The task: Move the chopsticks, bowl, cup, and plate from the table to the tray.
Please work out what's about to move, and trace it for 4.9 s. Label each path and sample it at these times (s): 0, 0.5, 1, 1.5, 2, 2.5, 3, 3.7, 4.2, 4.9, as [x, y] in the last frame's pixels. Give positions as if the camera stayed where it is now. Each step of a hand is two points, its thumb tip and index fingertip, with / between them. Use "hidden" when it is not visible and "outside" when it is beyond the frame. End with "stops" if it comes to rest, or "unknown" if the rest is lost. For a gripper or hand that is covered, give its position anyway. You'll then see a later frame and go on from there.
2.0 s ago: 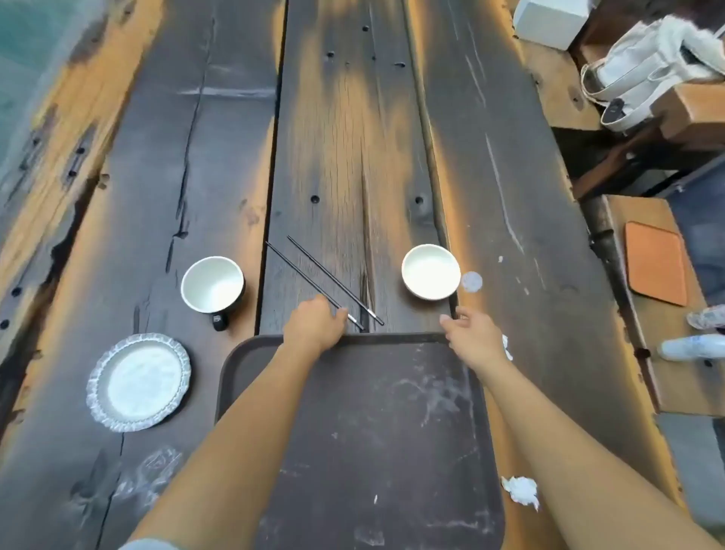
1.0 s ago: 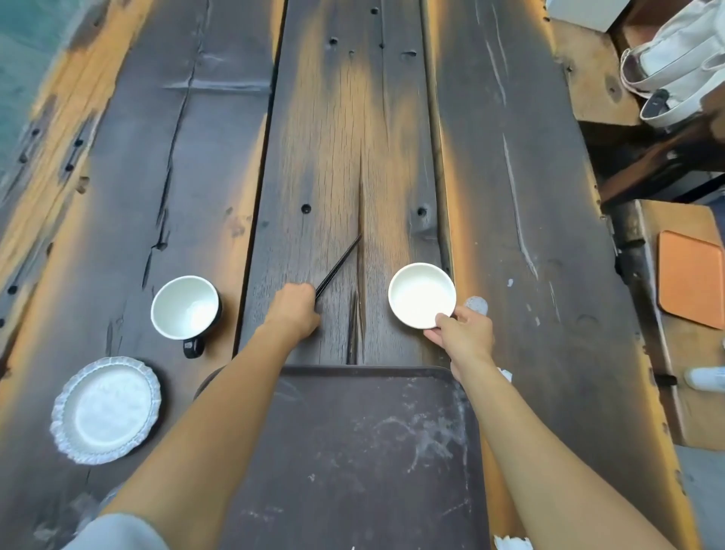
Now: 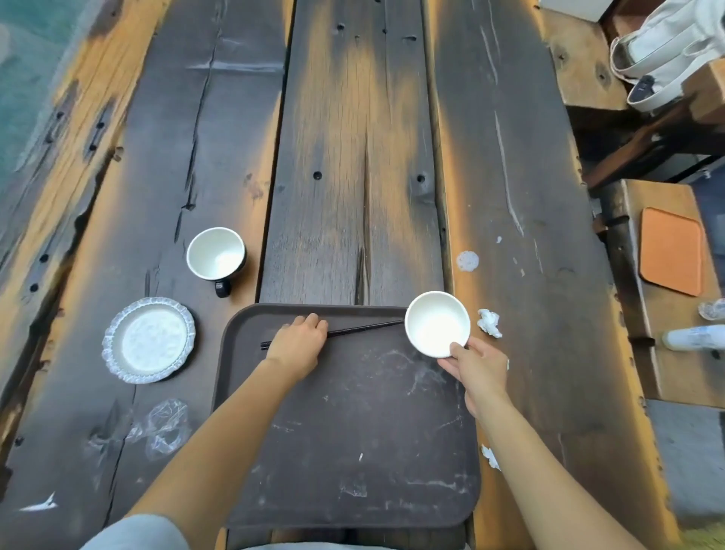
pair of dark chopsticks: [338, 332] [344, 327] [345, 319] [345, 320] [336, 322] stops
black and white cup: [216, 255] [216, 255] [216, 255] [216, 255] [216, 255] [216, 255] [214, 255] [208, 248] [259, 270] [286, 348]
plate with patterned rim: [148, 340] [148, 340] [148, 340] [148, 340] [148, 340] [148, 340] [163, 337] [169, 337] [220, 355] [265, 371]
left hand: [304, 341]/[315, 328] [308, 338]/[325, 329] [312, 329]/[327, 320] [313, 330]/[331, 316] [312, 333]/[309, 323] [147, 356]/[134, 332] [122, 359]/[126, 357] [123, 363]/[130, 356] [172, 377]/[181, 373] [237, 417]/[241, 420]
right hand: [452, 346]/[459, 334] [449, 357]/[457, 345] [445, 351]/[453, 342] [453, 348]/[458, 341] [458, 320]/[470, 304] [286, 311]/[305, 284] [206, 292]/[209, 298] [205, 276]/[208, 283] [255, 306]/[255, 314] [290, 386]/[284, 397]

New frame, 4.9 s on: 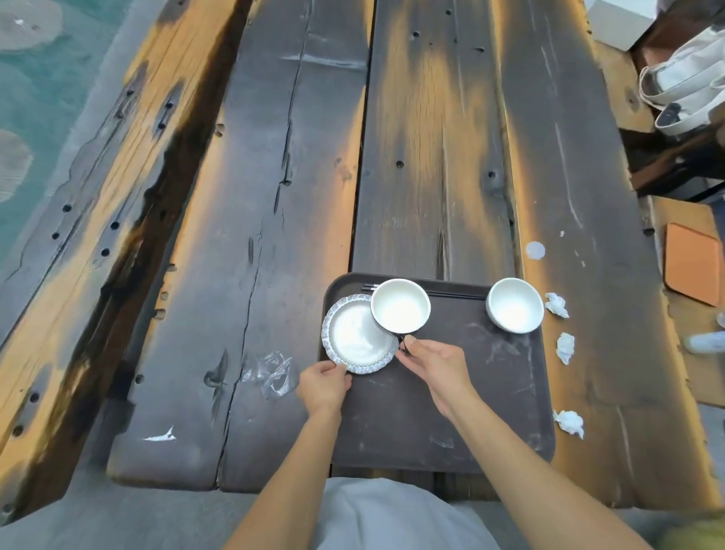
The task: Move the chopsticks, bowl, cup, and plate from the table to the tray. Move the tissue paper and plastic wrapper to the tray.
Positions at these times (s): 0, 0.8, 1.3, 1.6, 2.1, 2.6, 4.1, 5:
black and white cup: [400, 307] [366, 311] stops
crumpled white tissue: [565, 347] [565, 347] [565, 347] [565, 347] [565, 347] [565, 347] [533, 357] [515, 373]
left hand: [341, 370]/[346, 372] [338, 348]/[338, 350] [342, 354]/[339, 351] [341, 354]/[341, 350] [350, 377]/[354, 378] [454, 402]/[447, 375] [471, 390]/[462, 351] [396, 394]/[393, 385]
right hand: [406, 340]/[400, 349] [365, 342]/[362, 348] [359, 346]/[356, 352] [357, 345]/[355, 353] [404, 360]/[399, 359] [575, 441]/[567, 409] [533, 362]/[527, 352] [511, 419]/[506, 399]

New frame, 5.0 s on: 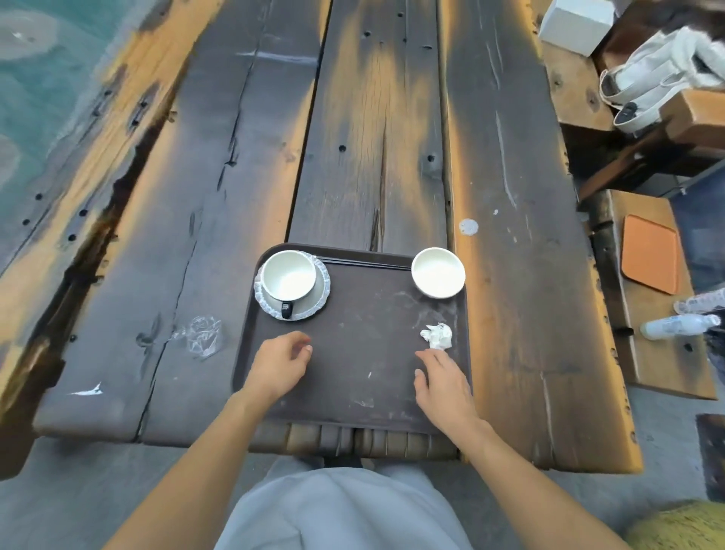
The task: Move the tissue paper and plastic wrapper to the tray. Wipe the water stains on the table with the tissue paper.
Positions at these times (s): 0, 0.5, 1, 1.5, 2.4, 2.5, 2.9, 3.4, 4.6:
larger clear plastic wrapper: [204, 337] [204, 337] [200, 337] [242, 343] [277, 355] [276, 359] [288, 361] [285, 354] hidden
smaller clear plastic wrapper: [179, 335] [178, 335] [191, 335] [198, 337] [259, 358] [258, 360] [265, 362] [253, 357] [253, 357]
left hand: [307, 348]/[309, 341] [165, 345]/[165, 349] [191, 340]/[185, 333] [195, 340]/[188, 338] [261, 380]/[257, 342] [258, 384]/[254, 338] [267, 375]/[261, 341] [341, 359]/[341, 340] [416, 251]/[413, 241]
right hand: [421, 375]/[420, 357] [242, 341]/[240, 337] [201, 329]/[222, 325] [253, 347]/[261, 336] [288, 353]/[300, 347] [284, 353]/[299, 346] [298, 355]/[315, 346] [411, 359]/[414, 350] [503, 256]/[496, 249]

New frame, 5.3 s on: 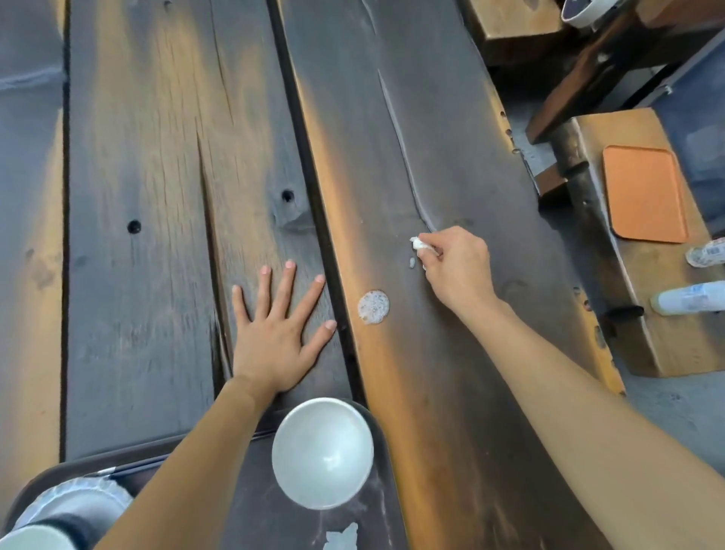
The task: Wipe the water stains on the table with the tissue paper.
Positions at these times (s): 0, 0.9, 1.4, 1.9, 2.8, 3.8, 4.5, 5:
crumpled white tissue: [421, 245] [400, 307] [391, 262] [378, 259] [344, 277] [390, 386] [360, 217] [348, 367]
left hand: [327, 322]/[316, 277] [328, 321]/[315, 276] [328, 321]/[313, 275] [324, 318]/[312, 276] [308, 311]/[309, 275] stops
right hand: [425, 250]/[419, 253] [417, 310]/[407, 301] [407, 254]/[401, 252] [398, 245]/[389, 242] [366, 260]/[354, 256] [405, 373]/[393, 376] [378, 205]/[364, 208] [370, 354]/[361, 364]

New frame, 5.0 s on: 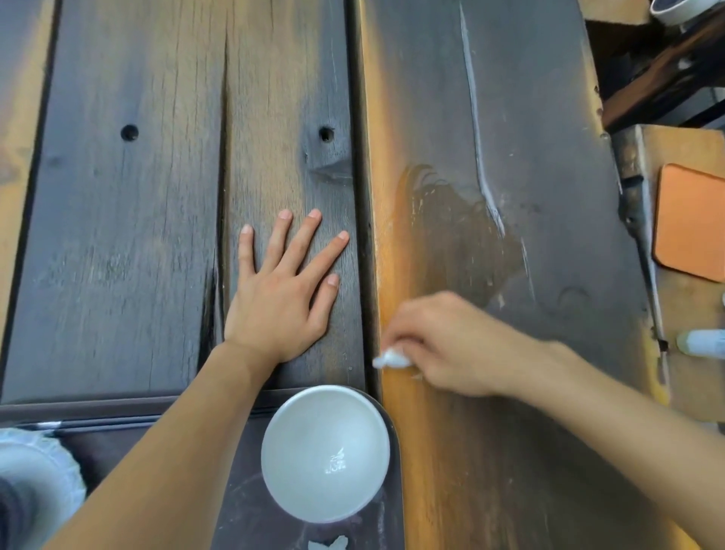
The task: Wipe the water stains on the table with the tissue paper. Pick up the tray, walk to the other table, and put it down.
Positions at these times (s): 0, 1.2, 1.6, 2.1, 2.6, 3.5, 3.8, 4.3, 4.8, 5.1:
crumpled white tissue: [392, 359] outside outside outside stops
dark brown tray: [232, 493] [232, 493] [232, 493] [232, 493] [234, 496] [235, 502] [192, 545] outside hidden hidden
left hand: [329, 277]/[337, 234] [204, 421]/[220, 373] outside outside outside outside outside unknown
right hand: [400, 342]/[386, 352] [418, 539]/[397, 527] outside outside outside/[403, 536] outside/[399, 540] outside unknown

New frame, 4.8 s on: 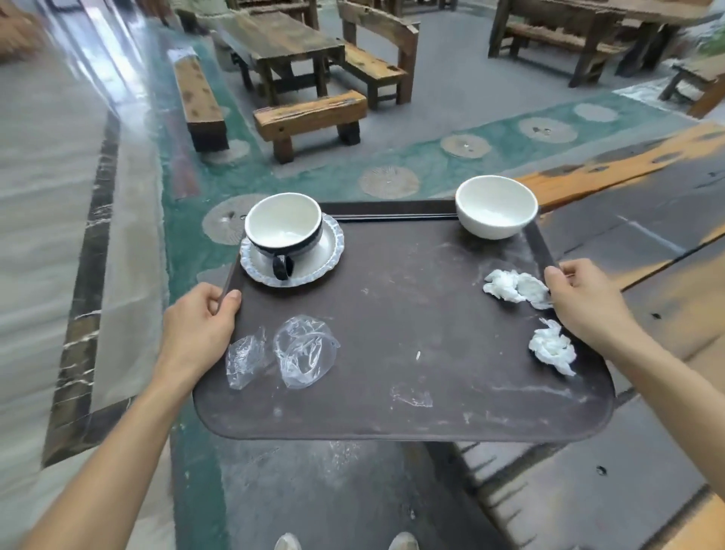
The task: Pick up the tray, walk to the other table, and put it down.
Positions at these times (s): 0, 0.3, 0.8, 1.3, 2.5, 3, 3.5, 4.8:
dark brown tray: [399, 318] [274, 310] [106, 323] [90, 282] [126, 151] [107, 120] [117, 95] [128, 50]
left hand: [236, 289]/[230, 309] [79, 315]/[77, 340] outside outside [15, 156]/[12, 166] [7, 119]/[4, 128] [32, 97]/[30, 106] [66, 46]/[64, 52]
right hand: [552, 269]/[554, 295] [418, 230]/[426, 259] [253, 229]/[269, 254] [219, 202]/[236, 224] [205, 106]/[218, 121] [182, 84]/[194, 98] [181, 65]/[183, 71] [176, 31]/[182, 42]

